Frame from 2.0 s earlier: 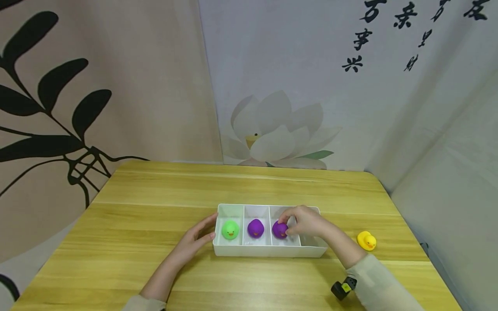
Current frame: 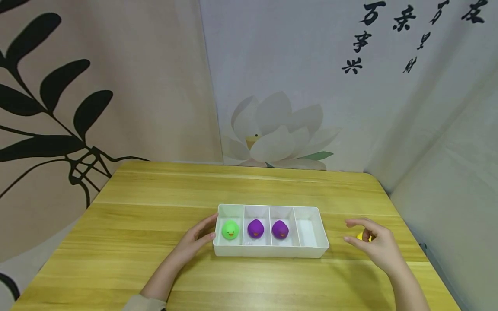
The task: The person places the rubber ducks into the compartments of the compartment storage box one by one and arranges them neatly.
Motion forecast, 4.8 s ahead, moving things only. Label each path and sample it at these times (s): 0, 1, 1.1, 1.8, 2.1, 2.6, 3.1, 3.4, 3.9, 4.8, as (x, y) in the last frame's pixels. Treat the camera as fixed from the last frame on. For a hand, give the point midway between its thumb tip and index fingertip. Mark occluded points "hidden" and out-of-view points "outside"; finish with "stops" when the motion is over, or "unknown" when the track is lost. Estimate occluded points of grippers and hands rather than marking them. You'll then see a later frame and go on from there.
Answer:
yellow rubber duck: (364, 238) (364, 238) (364, 238) (364, 238) (366, 241) (366, 242) (365, 241) (363, 238) (358, 234) (337, 229)
right hand: (339, 230) (368, 240) (368, 240) (367, 241) (367, 241) (366, 239) (363, 239) (362, 236) (357, 233) (338, 229)

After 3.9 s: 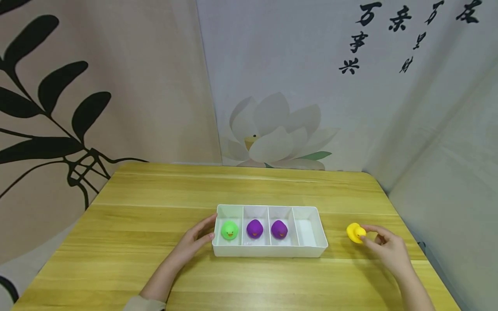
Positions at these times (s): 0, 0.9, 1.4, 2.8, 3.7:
yellow rubber duck: (356, 232) (336, 227) (323, 225) (305, 228) (303, 230)
right hand: (356, 232) (337, 228) (323, 226) (302, 228) (300, 231)

